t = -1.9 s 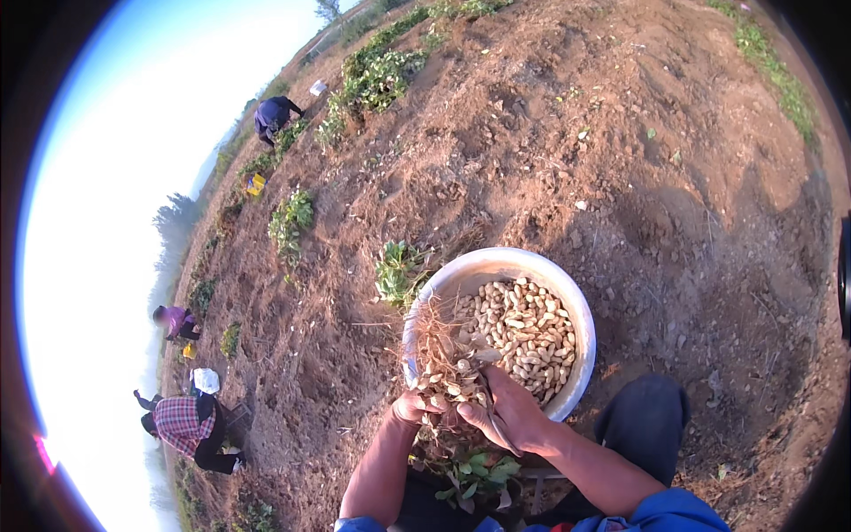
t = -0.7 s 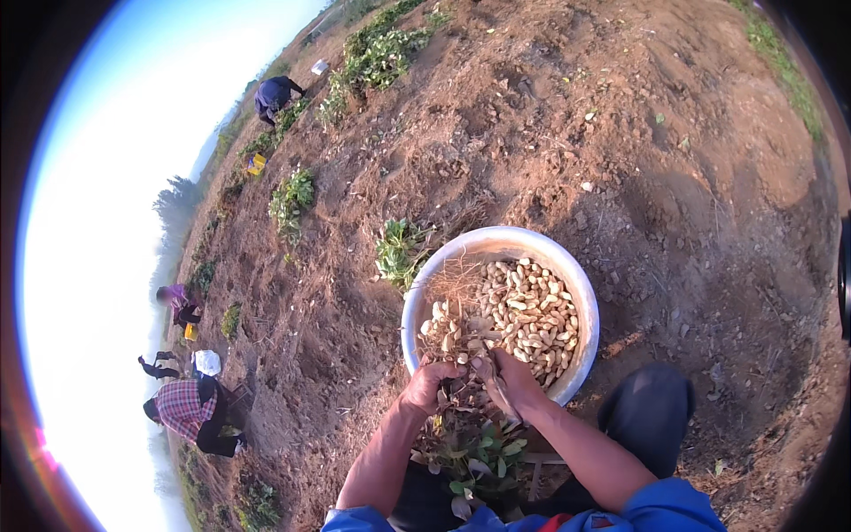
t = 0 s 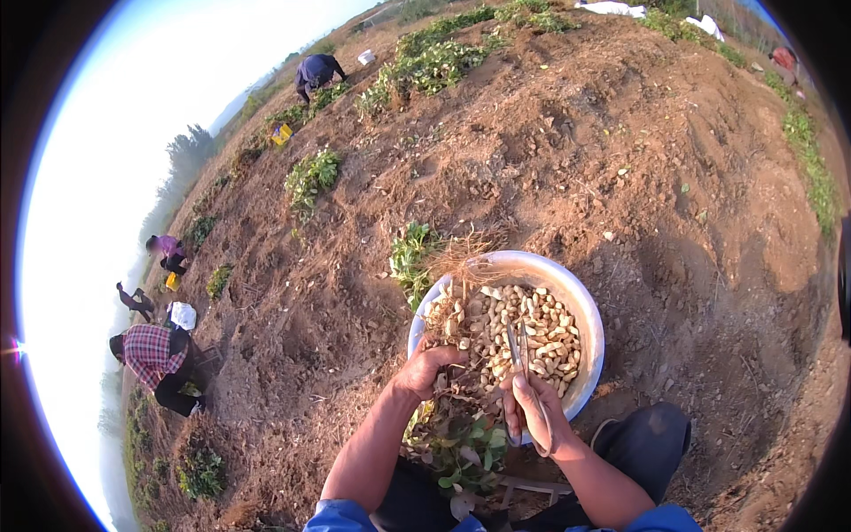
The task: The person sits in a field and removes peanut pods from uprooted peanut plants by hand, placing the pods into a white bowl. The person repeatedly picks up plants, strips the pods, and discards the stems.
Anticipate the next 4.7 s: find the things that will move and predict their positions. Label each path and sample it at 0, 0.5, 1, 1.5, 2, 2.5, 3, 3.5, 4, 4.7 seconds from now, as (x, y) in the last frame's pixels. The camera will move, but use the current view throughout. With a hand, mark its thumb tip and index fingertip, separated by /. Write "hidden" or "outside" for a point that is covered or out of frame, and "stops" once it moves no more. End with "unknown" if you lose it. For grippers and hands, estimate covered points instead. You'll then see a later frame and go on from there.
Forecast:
uprooted peanut plant: (455, 370) (460, 361) (482, 375) (476, 369) (464, 354) (481, 363) (478, 360) (473, 362) (462, 363) (429, 348)
metal scissors: (523, 376) (507, 375) (519, 364) (524, 365) (513, 384) (520, 365) (530, 363) (526, 358) (521, 366) (521, 369)
left hand: (462, 355)/(472, 334) (473, 341)/(478, 332) (492, 357)/(501, 353) (484, 337)/(483, 331) (470, 328)/(475, 326) (495, 345)/(498, 338) (506, 358)/(483, 326) (493, 360)/(470, 335) (485, 351)/(479, 343) (456, 337)/(442, 333)
right hand: (519, 377)/(506, 392) (509, 386)/(516, 368) (531, 373)/(530, 343) (513, 379)/(521, 357) (498, 398)/(502, 392) (522, 387)/(529, 353) (529, 371)/(540, 342) (535, 364)/(539, 343) (497, 388)/(494, 374) (503, 381)/(519, 362)

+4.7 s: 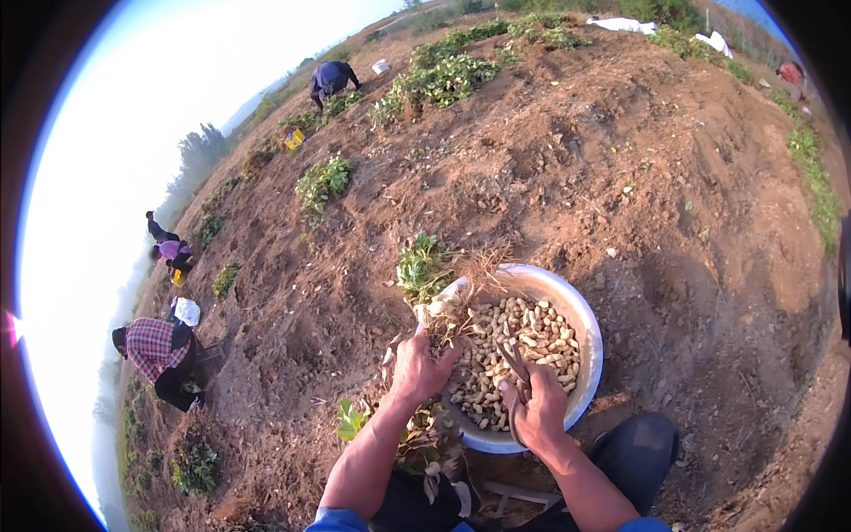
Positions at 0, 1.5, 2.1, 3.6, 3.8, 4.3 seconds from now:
uprooted peanut plant: (432, 352) (451, 363) (469, 370) (459, 359) (462, 365) (462, 367)
left hand: (459, 343)/(445, 339) (475, 361)/(466, 345) (471, 342)/(478, 333) (473, 358)/(469, 358) (473, 358)/(464, 360) (472, 355)/(470, 352)
right hand: (502, 387)/(518, 370) (505, 379)/(509, 385) (513, 381)/(526, 362) (505, 383)/(520, 368) (509, 381)/(525, 362) (492, 386)/(498, 389)

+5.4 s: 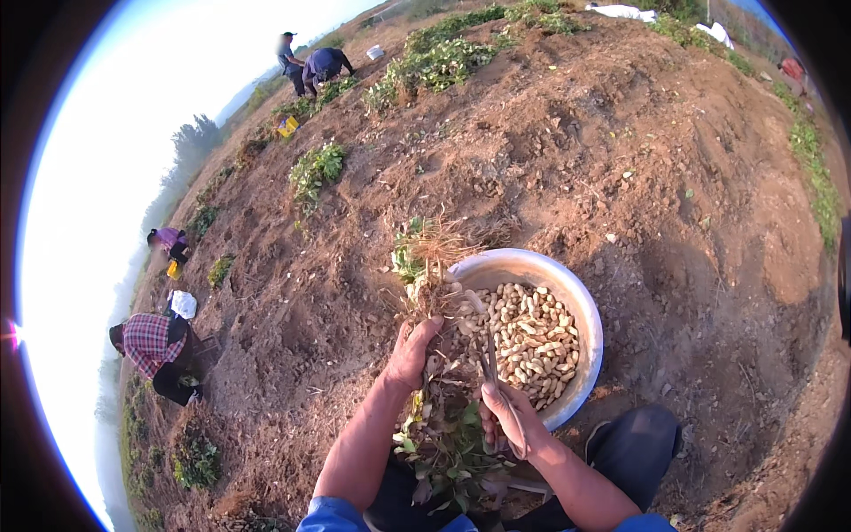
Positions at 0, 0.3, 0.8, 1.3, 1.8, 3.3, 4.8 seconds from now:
uprooted peanut plant: (439, 352) (435, 354) (438, 353) (448, 359) (467, 368) (438, 364) (434, 385)
metal scissors: (493, 383) (489, 393) (489, 394) (493, 399) (505, 398) (497, 387) (524, 452)
left hand: (436, 318)/(447, 320) (447, 322)/(458, 317) (445, 332)/(453, 320) (451, 361)/(462, 329) (473, 377)/(484, 343) (439, 362)/(443, 355) (430, 324)/(474, 321)
right hand: (488, 386)/(476, 400) (494, 387)/(467, 404) (510, 378)/(463, 404) (509, 383)/(466, 403) (519, 371)/(476, 390) (490, 377)/(481, 395) (505, 464)/(503, 457)

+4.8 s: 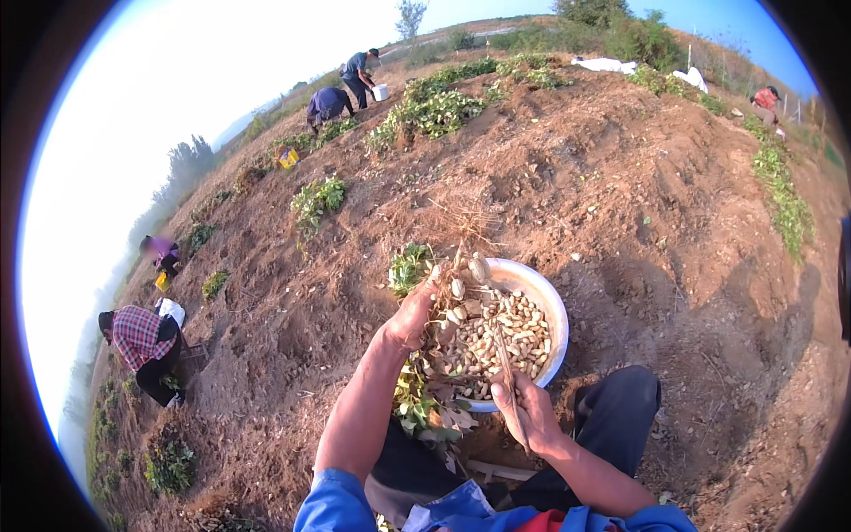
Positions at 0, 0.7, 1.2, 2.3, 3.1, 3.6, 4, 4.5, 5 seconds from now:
uprooted peanut plant: (439, 326) (462, 312) (444, 319) (433, 317) (467, 324) (457, 322) (456, 321) (445, 316) (458, 317)
metal scissors: (509, 380) (495, 353) (481, 326) (499, 341) (489, 333) (491, 329) (492, 332) (494, 336) (498, 326)
left hand: (440, 273)/(468, 280) (449, 272)/(470, 274) (434, 277)/(459, 280) (412, 276)/(435, 284) (447, 283)/(460, 315) (449, 282)/(456, 307) (449, 274)/(454, 304) (433, 274)/(439, 280) (444, 282)/(455, 303)
right hand: (495, 387)/(493, 391) (479, 350)/(484, 351) (485, 321)/(462, 343) (484, 345)/(494, 334) (484, 337)/(494, 314) (480, 335)/(492, 316) (481, 338)/(492, 321) (479, 341)/(484, 342) (485, 332)/(499, 317)

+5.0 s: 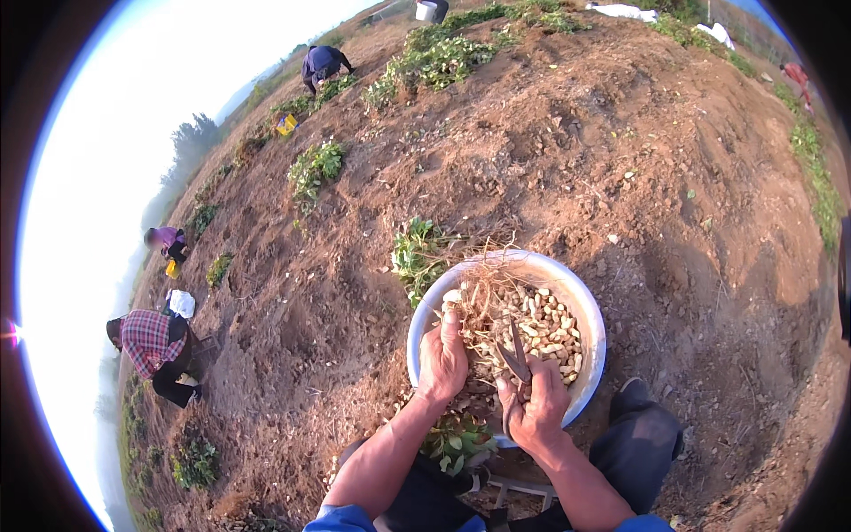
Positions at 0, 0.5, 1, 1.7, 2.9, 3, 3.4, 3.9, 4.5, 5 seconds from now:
uprooted peanut plant: (468, 352) (441, 342) (462, 354) (436, 353) (441, 366) (445, 370) (443, 380) (444, 382) (456, 381) (460, 369)
metal scissors: (520, 372) (506, 396) (522, 388) (509, 399) (521, 408) (521, 394) (525, 410) (521, 403) (531, 402) (521, 386)
left hand: (448, 311)/(466, 328) (456, 321)/(446, 314) (494, 338)/(480, 323) (439, 315)/(450, 318) (477, 362)/(456, 361) (487, 382)/(462, 362) (465, 366)/(448, 374) (479, 392)/(455, 385) (493, 408)/(478, 344) (495, 365)/(492, 356)
right hand: (502, 380)/(522, 360) (500, 399)/(480, 403) (520, 377)/(496, 389) (518, 395)/(495, 413) (533, 408)/(494, 417) (532, 412)/(498, 413) (517, 431)/(503, 411) (538, 435)/(519, 402) (515, 394)/(504, 403) (519, 384)/(504, 405)

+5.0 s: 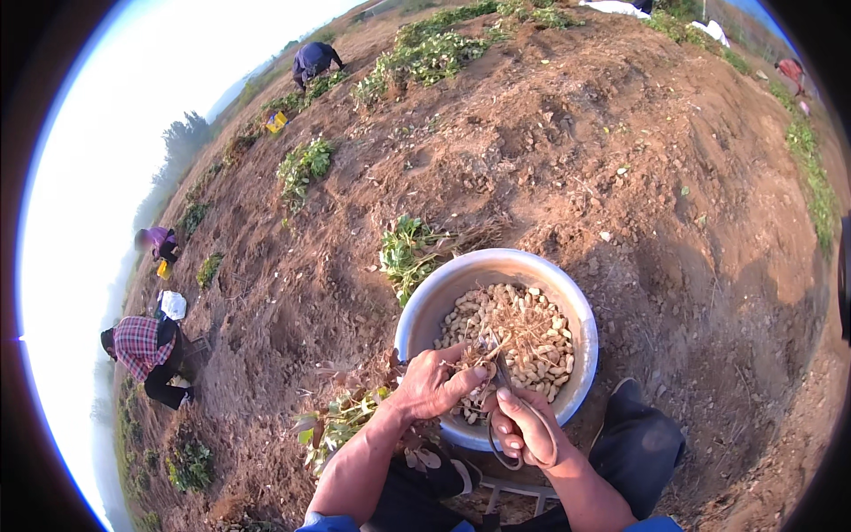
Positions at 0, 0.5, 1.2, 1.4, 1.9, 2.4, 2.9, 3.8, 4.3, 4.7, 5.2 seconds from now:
uprooted peanut plant: (445, 375) (447, 388) (443, 394) (440, 394) (426, 356) (429, 356) (453, 372) (443, 380) (418, 365) (431, 379) (449, 401)
metal scissors: (508, 392) (507, 386) (503, 390) (505, 389) (508, 393) (481, 423) (496, 411) (517, 396) (499, 425) (489, 427) (492, 417)
left hand: (480, 371)/(478, 360) (483, 370)/(482, 386) (487, 379)/(473, 400) (492, 381)/(478, 403) (433, 314)/(456, 333) (418, 310)/(434, 334) (460, 358)/(470, 361) (470, 404)/(475, 349) (400, 333)/(432, 331) (422, 364)/(444, 336) (462, 389)/(478, 378)
right hand: (505, 390)/(490, 412) (493, 400)/(488, 397) (496, 398)/(493, 413) (508, 406)/(496, 422) (515, 386)/(489, 404) (478, 423)/(460, 438) (494, 405)/(472, 418) (514, 413)/(497, 409) (515, 418)/(476, 438) (499, 417)/(464, 438) (492, 422)/(486, 433)

